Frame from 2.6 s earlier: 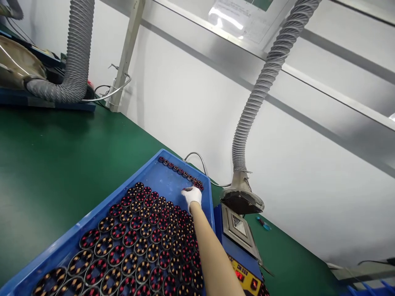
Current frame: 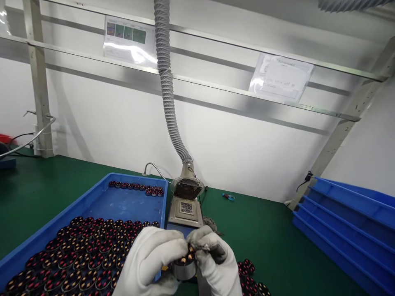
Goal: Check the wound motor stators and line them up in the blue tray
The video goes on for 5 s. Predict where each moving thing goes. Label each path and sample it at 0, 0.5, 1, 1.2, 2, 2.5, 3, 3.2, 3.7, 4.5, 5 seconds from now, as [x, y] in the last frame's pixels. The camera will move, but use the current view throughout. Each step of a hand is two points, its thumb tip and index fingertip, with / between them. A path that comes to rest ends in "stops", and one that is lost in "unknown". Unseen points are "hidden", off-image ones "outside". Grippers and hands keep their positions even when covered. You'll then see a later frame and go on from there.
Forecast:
wound stator with copper coils: [185, 263] [181, 248] [177, 244] [174, 250] [172, 246] [177, 243] [171, 249] [173, 250] [174, 251] [178, 254] [175, 257]
left hand: [182, 266]/[185, 251] [179, 256]/[183, 236] [165, 250]/[172, 226] [176, 265]/[184, 237] [155, 243]/[161, 222] [162, 254]/[170, 223] [154, 232]/[158, 230] [160, 254]/[170, 248] [159, 257]/[169, 246] [156, 235]/[155, 225] [159, 243]/[156, 219]
right hand: [202, 252]/[202, 252] [186, 247]/[181, 231] [186, 248]/[176, 230] [179, 245]/[175, 231] [175, 248]/[176, 232] [190, 241]/[175, 233] [183, 244]/[168, 235] [183, 249]/[172, 231] [186, 252]/[172, 231] [173, 259]/[186, 255] [169, 265]/[183, 262]

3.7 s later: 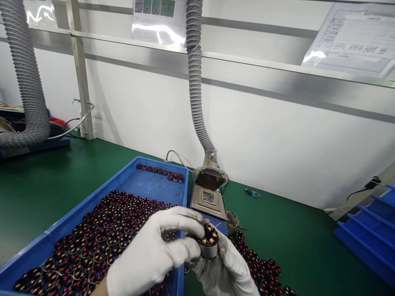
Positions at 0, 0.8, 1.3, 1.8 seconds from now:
wound stator with copper coils: [208, 240] [210, 243] [207, 245] [201, 247]
left hand: [192, 242]/[203, 235] [192, 222]/[189, 211] [193, 229]/[190, 205] [196, 223]/[199, 214]
right hand: [222, 245]/[203, 219] [202, 245]/[222, 247] [199, 250]/[220, 254] [197, 262]/[210, 249]

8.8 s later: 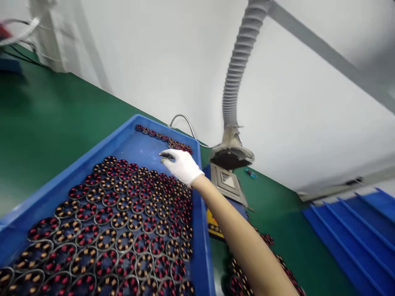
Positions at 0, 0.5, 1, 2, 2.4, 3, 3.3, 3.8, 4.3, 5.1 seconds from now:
wound stator with red coils: hidden [212, 265] [279, 263] outside hidden outside outside [327, 284] outside outside
right hand: [162, 162]/[159, 158] [213, 274]/[205, 252] [284, 281]/[266, 240] outside outside outside/[305, 249] [335, 289]/[293, 240] [327, 265]/[283, 239] outside/[331, 276] [299, 284]/outside

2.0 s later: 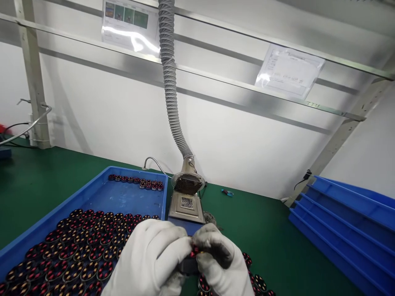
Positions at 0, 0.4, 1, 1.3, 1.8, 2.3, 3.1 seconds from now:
wound stator with red coils: [191, 260] [185, 246] [175, 244] [178, 242] [184, 241] [174, 245] [177, 245]
left hand: [189, 257]/[192, 240] [177, 245]/[183, 233] [165, 224]/[168, 236] [173, 242]/[180, 241] [176, 257]/[184, 231] [160, 241]/[169, 226] [160, 221]/[164, 217]
right hand: [195, 254]/[194, 247] [209, 240]/[211, 226] [181, 240]/[174, 224] [177, 239]/[175, 223] [192, 232]/[179, 227] [185, 242]/[172, 231] [172, 249]/[181, 249]

